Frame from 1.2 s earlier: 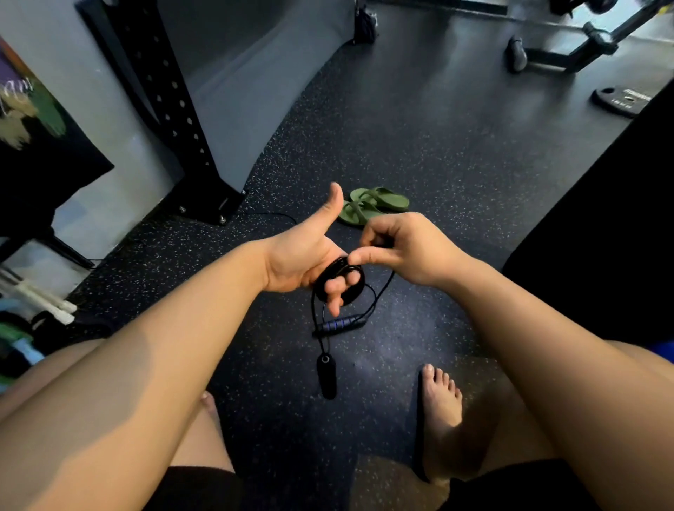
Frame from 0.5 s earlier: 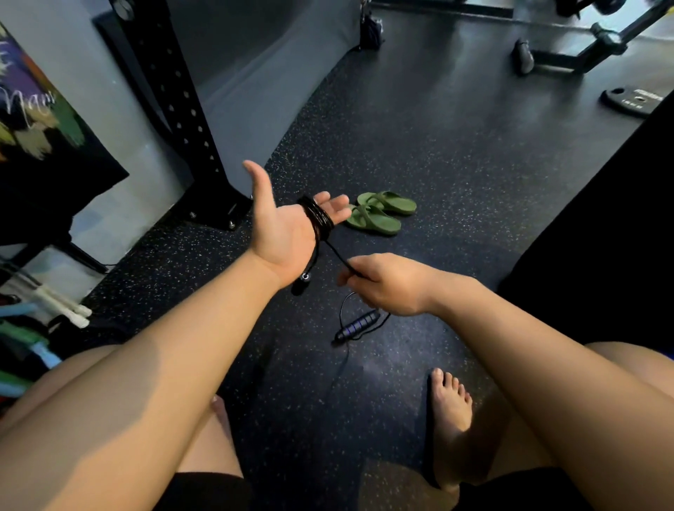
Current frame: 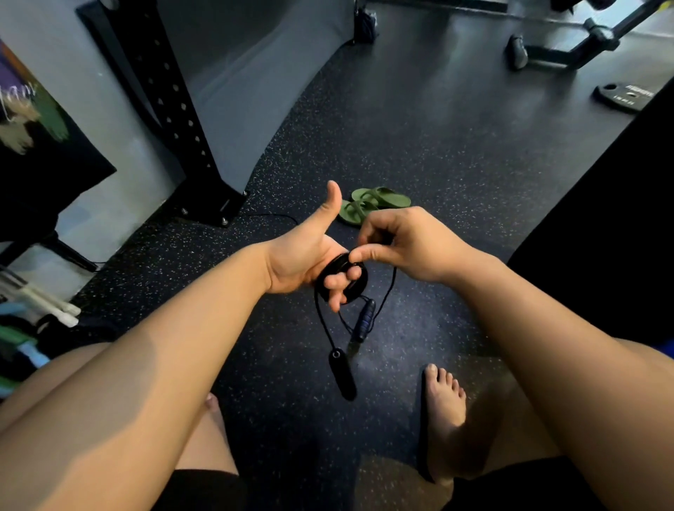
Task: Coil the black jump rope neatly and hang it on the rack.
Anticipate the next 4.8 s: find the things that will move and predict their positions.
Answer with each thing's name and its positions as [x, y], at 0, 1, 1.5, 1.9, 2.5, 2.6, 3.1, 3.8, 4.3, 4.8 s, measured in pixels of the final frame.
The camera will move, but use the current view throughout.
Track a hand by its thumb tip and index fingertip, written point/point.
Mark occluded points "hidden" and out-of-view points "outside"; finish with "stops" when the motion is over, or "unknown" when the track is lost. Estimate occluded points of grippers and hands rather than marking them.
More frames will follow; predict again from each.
black jump rope: [341, 287] [325, 250] [344, 256] [301, 212] [341, 280] [345, 265] [304, 222] [325, 224] [315, 216] [332, 240]
left hand: [334, 185]/[351, 285] [319, 183]/[354, 258] [279, 163]/[355, 255] [242, 158]/[324, 192] [312, 176]/[347, 280] [284, 161]/[344, 260] [286, 165]/[334, 211] [226, 141]/[318, 215] [267, 155]/[341, 201] [318, 169]/[363, 256]
right hand: [351, 256]/[366, 251] [339, 245]/[345, 256] [360, 225]/[369, 259] [339, 275]/[342, 290] [350, 239]/[376, 257] [356, 230]/[371, 265] [351, 266]/[346, 274] [356, 236]/[370, 283] [324, 274]/[334, 287] [337, 260]/[345, 263]

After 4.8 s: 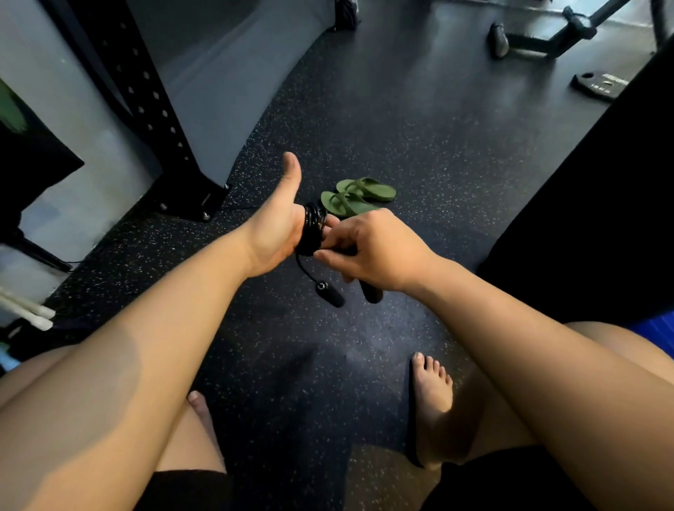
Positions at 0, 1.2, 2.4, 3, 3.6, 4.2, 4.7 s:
black jump rope: [313, 232] [321, 268] outside outside outside outside outside
left hand: [296, 158]/[346, 248] [324, 196]/[314, 267] outside outside outside outside outside
right hand: [318, 252]/[327, 256] [301, 255]/[311, 245] outside/[4, 399] outside outside outside outside

